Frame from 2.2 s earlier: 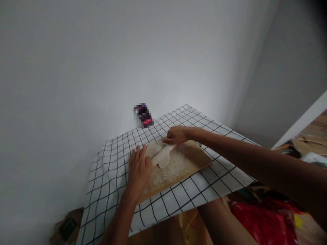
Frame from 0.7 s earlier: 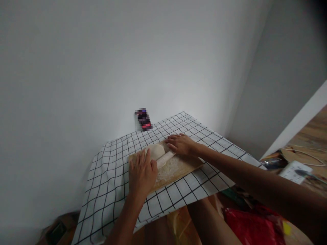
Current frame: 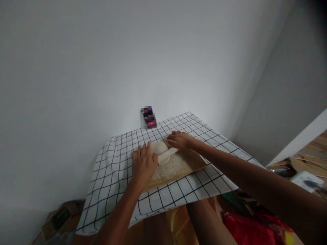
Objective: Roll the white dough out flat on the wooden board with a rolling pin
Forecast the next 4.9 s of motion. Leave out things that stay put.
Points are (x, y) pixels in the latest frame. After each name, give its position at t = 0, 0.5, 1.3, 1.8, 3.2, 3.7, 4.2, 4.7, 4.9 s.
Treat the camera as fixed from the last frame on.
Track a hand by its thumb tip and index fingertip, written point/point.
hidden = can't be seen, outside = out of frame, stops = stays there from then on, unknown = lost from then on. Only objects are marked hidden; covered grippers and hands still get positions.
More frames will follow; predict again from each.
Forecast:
pale wooden rolling pin: (166, 154) (168, 162) (174, 163) (169, 165) (164, 158) (163, 155) (165, 158) (164, 155) (166, 157)
left hand: (153, 153)/(150, 143) (159, 163)/(155, 152) (169, 149)/(165, 143) (152, 155)/(156, 155) (150, 154)/(152, 146) (150, 152)/(150, 146) (152, 155)/(152, 146) stops
right hand: (167, 142)/(167, 142) (176, 159)/(175, 153) (180, 164)/(183, 159) (180, 164)/(184, 160) (170, 149)/(171, 151) (167, 143)/(165, 144) (170, 148)/(169, 148) (166, 143)/(164, 144) (170, 147)/(167, 145)

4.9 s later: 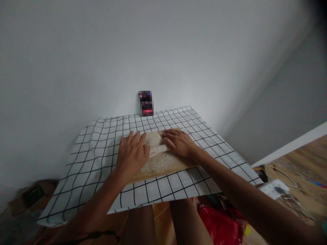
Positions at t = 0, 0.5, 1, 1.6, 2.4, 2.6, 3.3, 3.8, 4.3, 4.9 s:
pale wooden rolling pin: (158, 150) (154, 149) (158, 150) (157, 163) (158, 157) (156, 150) (157, 148) (158, 153) (157, 149) (159, 155)
left hand: (145, 144)/(145, 134) (142, 143)/(143, 135) (146, 146)/(145, 135) (147, 153)/(150, 147) (147, 150)/(152, 145) (143, 146)/(148, 139) (144, 140)/(147, 132) (146, 146)/(149, 137) (145, 142)/(146, 134) (147, 149)/(149, 138)
right hand: (164, 139)/(161, 137) (162, 137)/(164, 140) (164, 139)/(163, 139) (164, 165)/(171, 155) (165, 160)/(173, 154) (163, 152)/(173, 146) (165, 136)/(168, 141) (168, 148)/(168, 147) (164, 137)/(168, 142) (168, 150)/(168, 149)

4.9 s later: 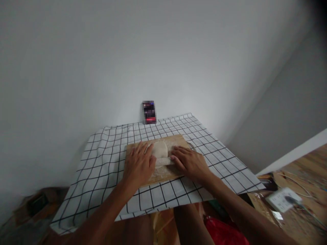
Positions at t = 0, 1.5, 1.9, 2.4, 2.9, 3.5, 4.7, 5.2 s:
pale wooden rolling pin: (163, 161) (164, 158) (164, 163) (161, 153) (164, 157) (160, 153) (164, 156) (162, 149)
left hand: (152, 155)/(153, 145) (152, 151)/(152, 143) (152, 156)/(152, 147) (149, 149)/(148, 142) (154, 152)/(151, 142) (149, 148)/(150, 142) (154, 150)/(152, 140) (150, 143)/(148, 136)
right hand: (172, 156)/(171, 155) (172, 148)/(172, 151) (173, 156)/(174, 157) (165, 140)/(168, 143) (171, 145)/(167, 145) (165, 138)/(171, 142) (169, 145)/(170, 143) (164, 136)/(164, 139)

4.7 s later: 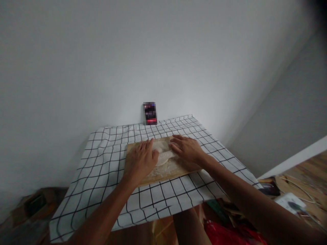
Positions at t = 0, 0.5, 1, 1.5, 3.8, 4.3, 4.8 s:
pale wooden rolling pin: (165, 156) (162, 149) (167, 153) (166, 160) (157, 145) stops
left hand: (154, 150)/(152, 139) (151, 143)/(148, 136) (156, 148)/(153, 138) (157, 157)/(155, 146) unknown
right hand: (169, 145)/(170, 144) (164, 136)/(164, 140) (171, 143)/(169, 142) (175, 152)/(175, 151) (163, 135)/(162, 136) (164, 137)/(161, 137) (163, 138)/(164, 141)

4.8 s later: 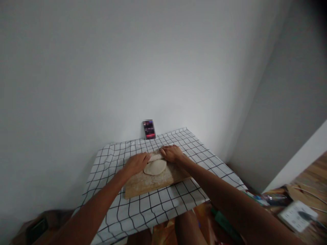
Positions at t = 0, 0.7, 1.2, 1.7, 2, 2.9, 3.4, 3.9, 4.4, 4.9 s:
pale wooden rolling pin: (155, 157) (153, 158) (153, 158) (153, 159) (154, 158) (154, 159) (158, 160) (159, 162) stops
right hand: (161, 150)/(162, 153) (162, 150)/(161, 151) (162, 151)/(163, 153) (162, 151)/(162, 153) (163, 151)/(164, 154) (161, 150)/(167, 155) (164, 151)/(168, 156) (167, 155)/(171, 161) (169, 154)/(174, 162) (169, 155)/(174, 166)

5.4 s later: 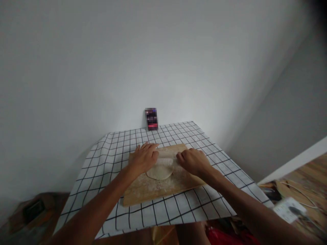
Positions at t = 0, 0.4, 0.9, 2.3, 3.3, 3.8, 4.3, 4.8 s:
pale wooden rolling pin: (165, 161) (166, 164) (167, 163) (168, 171) (162, 157) (162, 157) stops
left hand: (154, 152)/(158, 146) (156, 153)/(159, 147) (156, 154)/(158, 146) (156, 164)/(159, 153) unknown
right hand: (179, 155)/(183, 163) (179, 155)/(182, 164) (179, 156)/(175, 152) (179, 166)/(175, 161) (170, 143)/(170, 146) (171, 143)/(170, 147) (171, 145)/(168, 146) (174, 147)/(172, 149)

